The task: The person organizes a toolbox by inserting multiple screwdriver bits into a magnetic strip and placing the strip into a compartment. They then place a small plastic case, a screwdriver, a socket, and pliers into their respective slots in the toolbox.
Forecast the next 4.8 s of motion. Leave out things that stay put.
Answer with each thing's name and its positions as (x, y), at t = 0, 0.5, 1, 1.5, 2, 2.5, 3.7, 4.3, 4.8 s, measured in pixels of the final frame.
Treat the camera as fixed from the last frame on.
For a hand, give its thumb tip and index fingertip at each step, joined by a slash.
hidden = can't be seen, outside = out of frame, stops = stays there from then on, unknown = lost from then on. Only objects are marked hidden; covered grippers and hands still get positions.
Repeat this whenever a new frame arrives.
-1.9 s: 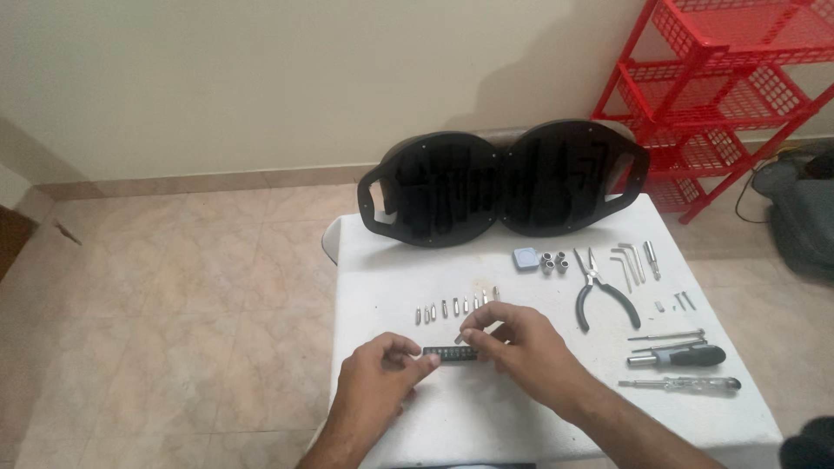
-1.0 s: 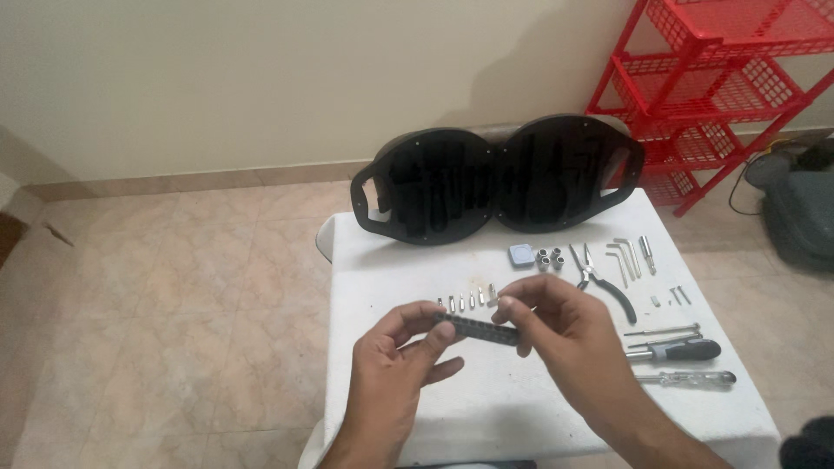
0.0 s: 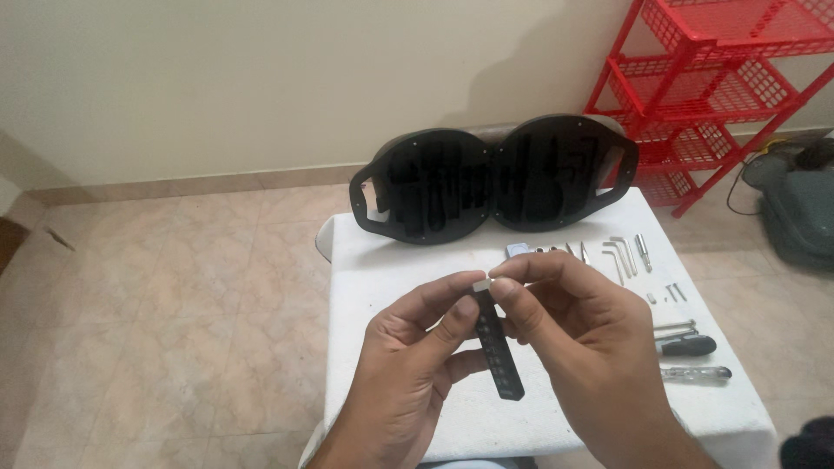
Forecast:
black bit holder strip: (495, 341) (489, 337) (470, 347) (458, 359) (442, 361) (433, 375) (384, 345) (437, 299) (449, 297)
silver screwdriver bit: (483, 285) (487, 286) (470, 298) (458, 313) (445, 318) (429, 334) (358, 322) (398, 265) (415, 258)
silver screwdriver bit: (410, 314) (410, 314) (410, 314) (410, 314) (410, 314) (410, 314) hidden (428, 254) (429, 256)
left hand: (469, 301)/(491, 281) (466, 296)/(482, 281) (454, 300)/(466, 291) (445, 318)/(454, 310) (428, 317)/(441, 312) (417, 332)/(426, 329) (351, 326)/(363, 318) (389, 279)/(410, 250) (407, 275)/(425, 241)
right hand: (510, 295)/(498, 285) (505, 296)/(499, 283) (480, 309)/(474, 302) (466, 319)/(461, 316) (456, 315)/(450, 323) (435, 330)/(429, 340) (411, 322)/(409, 314) (445, 257)/(441, 245) (449, 270)/(442, 253)

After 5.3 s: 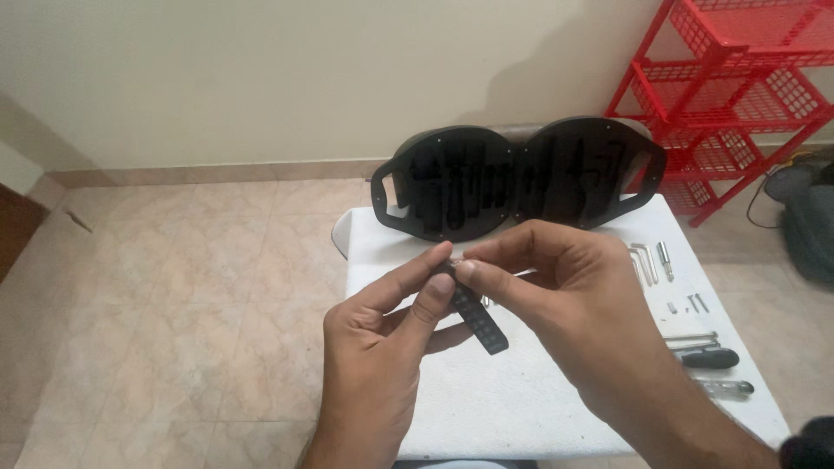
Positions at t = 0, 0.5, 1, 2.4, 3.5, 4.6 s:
black bit holder strip: (472, 309) (460, 333) (452, 331) (384, 321) (459, 281) (549, 295)
silver screwdriver bit: (452, 261) (444, 281) (442, 279) (368, 285) (422, 245) (510, 221)
silver screwdriver bit: (456, 264) (447, 286) (446, 285) (372, 291) (430, 251) (519, 230)
silver screwdriver bit: hidden hidden hidden hidden (498, 270) (533, 234)
left hand: (445, 276)/(455, 246) (436, 286)/(444, 269) (431, 283)/(439, 269) (357, 291)/(365, 283) (409, 265)/(426, 248) (510, 258)/(548, 250)
right hand: (472, 273)/(464, 263) (454, 288)/(450, 295) (454, 285)/(457, 303) (439, 316)/(439, 309) (513, 261)/(499, 274) (567, 240)/(564, 235)

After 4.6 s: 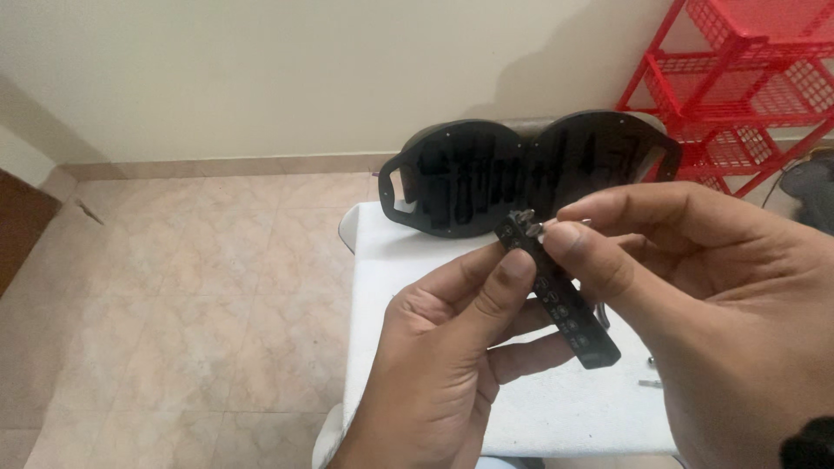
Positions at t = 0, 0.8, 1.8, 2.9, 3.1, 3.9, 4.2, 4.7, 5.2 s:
black bit holder strip: (558, 293) (534, 292) (447, 279) (360, 297) (372, 295) (445, 255) (455, 265) (461, 280) (463, 289)
silver screwdriver bit: (517, 216) (522, 227) (429, 228) (339, 259) (348, 255) (403, 204) (423, 206) (439, 221) (452, 233)
silver screwdriver bit: (526, 225) (527, 235) (435, 236) (345, 265) (355, 261) (412, 212) (433, 215) (449, 232) (459, 244)
silver screwdriver bit: (541, 229) (534, 242) (442, 244) (352, 270) (363, 267) (421, 220) (441, 223) (456, 243) (464, 253)
silver screwdriver bit: hidden hidden hidden (453, 303) (455, 300) (496, 217) (475, 240) (470, 249) (468, 260)
left hand: (518, 255)/(557, 246) (510, 271)/(524, 256) (428, 255)/(446, 255) (338, 279)/(358, 285) (349, 276)/(368, 280) (407, 241)/(437, 227) (420, 240)/(458, 239) (431, 252)/(477, 254) (444, 260)/(477, 262)
right hand: (577, 235)/(574, 230) (570, 260)/(565, 253) (498, 259)/(497, 258) (455, 312)/(458, 299) (458, 312)/(462, 297) (523, 224)/(511, 213) (503, 245)/(489, 233) (498, 261)/(485, 250) (483, 276)/(483, 265)

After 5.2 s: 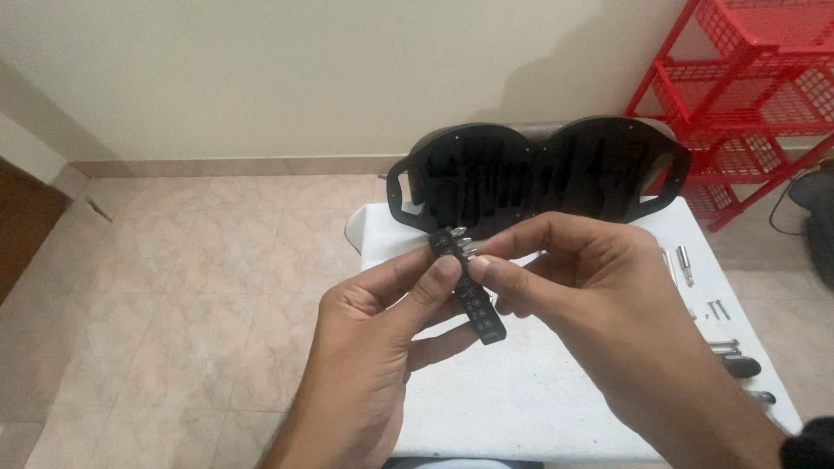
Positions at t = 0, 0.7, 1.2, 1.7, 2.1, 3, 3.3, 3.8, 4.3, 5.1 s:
black bit holder strip: (468, 287) (461, 281) (448, 287) (392, 269) (394, 279) (401, 282) (401, 275) (433, 259) (451, 266) (461, 283)
silver screwdriver bit: (457, 232) (449, 227) (435, 236) (372, 229) (375, 238) (380, 240) (377, 232) (405, 204) (435, 207) (460, 222)
silver screwdriver bit: (464, 242) (454, 236) (442, 245) (380, 235) (381, 244) (387, 246) (385, 240) (416, 211) (443, 219) (465, 234)
silver screwdriver bit: (469, 251) (459, 245) (447, 253) (387, 242) (388, 251) (394, 252) (392, 246) (422, 220) (450, 229) (467, 244)
silver screwdriver bit: (473, 259) (464, 253) (453, 261) (393, 248) (395, 257) (399, 258) (399, 252) (430, 229) (456, 238) (471, 256)
silver screwdriver bit: hidden hidden hidden (468, 300) (468, 300) hidden hidden (500, 259) (481, 251) (475, 267)
left hand: (450, 257)/(481, 261) (437, 259)/(463, 265) (435, 259)/(459, 262) (371, 256)/(389, 253) (373, 267)/(390, 265) (379, 270)/(396, 271) (376, 256)/(398, 261) (413, 241)/(432, 229) (437, 247)/(453, 234) (451, 260)/(459, 255)
right hand: (487, 275)/(487, 264) (471, 266)/(470, 261) (461, 266)/(458, 267) (491, 308)/(488, 297) (485, 331)/(467, 296) (472, 306)/(473, 291) (463, 312)/(471, 306) (519, 268)/(511, 255) (511, 269)/(490, 245) (504, 285)/(488, 264)

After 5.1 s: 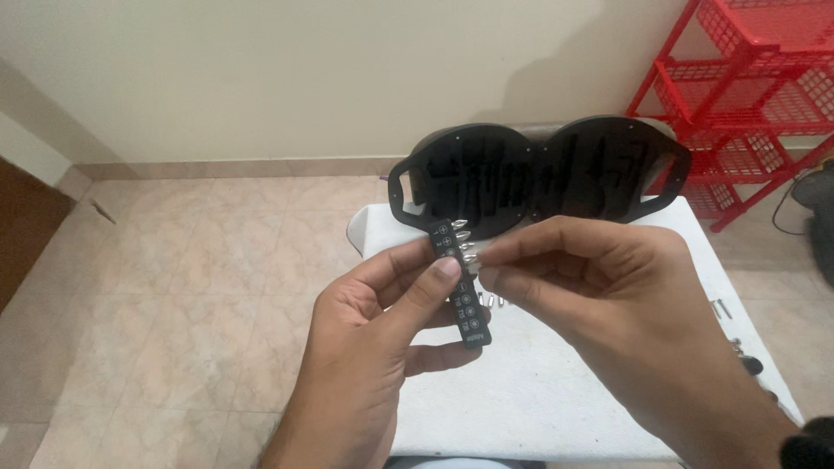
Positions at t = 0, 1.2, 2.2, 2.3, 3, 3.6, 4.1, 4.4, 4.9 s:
black bit holder strip: (460, 285) (453, 283) (442, 287) (424, 282) (390, 280) (396, 283) (421, 269) (448, 242) (481, 255)
silver screwdriver bit: (459, 224) (447, 228) (437, 239) (415, 238) (371, 242) (377, 244) (393, 223) (396, 185) (446, 190)
silver screwdriver bit: (464, 236) (453, 238) (441, 248) (421, 245) (378, 248) (384, 250) (400, 230) (406, 194) (458, 202)
silver screwdriver bit: (467, 246) (457, 248) (445, 257) (425, 253) (384, 255) (391, 256) (410, 237) (418, 204) (468, 214)
silver screwdriver bit: (470, 258) (462, 259) (449, 265) (429, 261) (391, 261) (397, 262) (419, 243) (430, 213) (478, 227)
silver screwdriver bit: (474, 268) (474, 268) (453, 271) (434, 268) (398, 267) (403, 268) (426, 251) (441, 223) (489, 238)
silver screwdriver bit: (479, 302) (479, 302) (479, 302) (479, 302) (479, 302) (483, 302) (490, 270) (544, 224) (521, 237)
left hand: (450, 262)/(458, 256) (445, 264)/(454, 254) (435, 273)/(442, 261) (416, 267)/(421, 256) (380, 271)/(388, 266) (385, 275)/(390, 267) (403, 246)/(419, 231) (412, 230)/(444, 214) (457, 233)/(484, 215)
right hand: (503, 287)/(487, 266) (497, 272)/(493, 271) (455, 272)/(451, 282) (475, 271)/(482, 281) (480, 309)/(481, 295) (481, 311)/(485, 300) (502, 268)/(495, 265) (580, 220)/(562, 221) (553, 250)/(543, 237)

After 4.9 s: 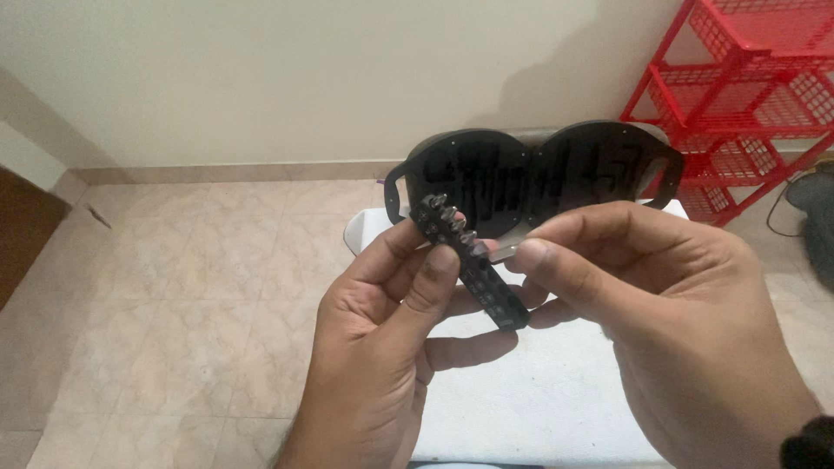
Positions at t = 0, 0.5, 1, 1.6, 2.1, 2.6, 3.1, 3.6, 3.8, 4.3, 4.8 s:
black bit holder strip: (470, 266) (470, 269) (466, 273) (465, 278) (463, 283) (460, 287) (422, 273) (411, 277) (411, 279) (417, 279) (443, 251)
silver screwdriver bit: (435, 201) (444, 206) (444, 215) (448, 221) (447, 228) (446, 233) (402, 231) (391, 235) (390, 236) (396, 237) (401, 182)
silver screwdriver bit: (447, 212) (454, 218) (453, 225) (456, 231) (455, 237) (453, 243) (408, 237) (397, 241) (397, 242) (403, 243) (414, 194)
silver screwdriver bit: (457, 224) (463, 230) (462, 235) (463, 242) (461, 247) (460, 252) (415, 244) (404, 248) (404, 249) (409, 249) (426, 205)
silver screwdriver bit: (468, 237) (472, 240) (470, 246) (471, 251) (468, 256) (466, 261) (422, 250) (412, 254) (412, 255) (418, 256) (438, 215)
silver screwdriver bit: (478, 249) (481, 251) (478, 257) (478, 261) (474, 265) (471, 269) (430, 258) (419, 261) (419, 263) (424, 263) (451, 225)
silver screwdriver bit: (504, 254) (495, 258) (488, 266) (484, 271) (477, 272) (471, 276) (433, 265) (423, 268) (421, 270) (427, 272) (456, 240)
left hand: (446, 244)/(474, 224) (453, 253)/(469, 232) (453, 254)/(464, 245) (452, 260)/(457, 247) (454, 265)/(458, 254) (452, 272)/(457, 256) (410, 260)/(416, 252) (399, 266)/(399, 263) (399, 264)/(406, 258) (404, 267)/(408, 260) (413, 238)/(435, 212)
right hand: (543, 259)/(533, 246) (529, 262)/(529, 255) (520, 264)/(520, 265) (513, 269)/(515, 274) (496, 276)/(502, 288) (487, 279)/(482, 300) (501, 289)/(502, 274) (488, 311)/(491, 298) (488, 310)/(491, 300) (487, 311)/(494, 304) (490, 284)/(494, 285)

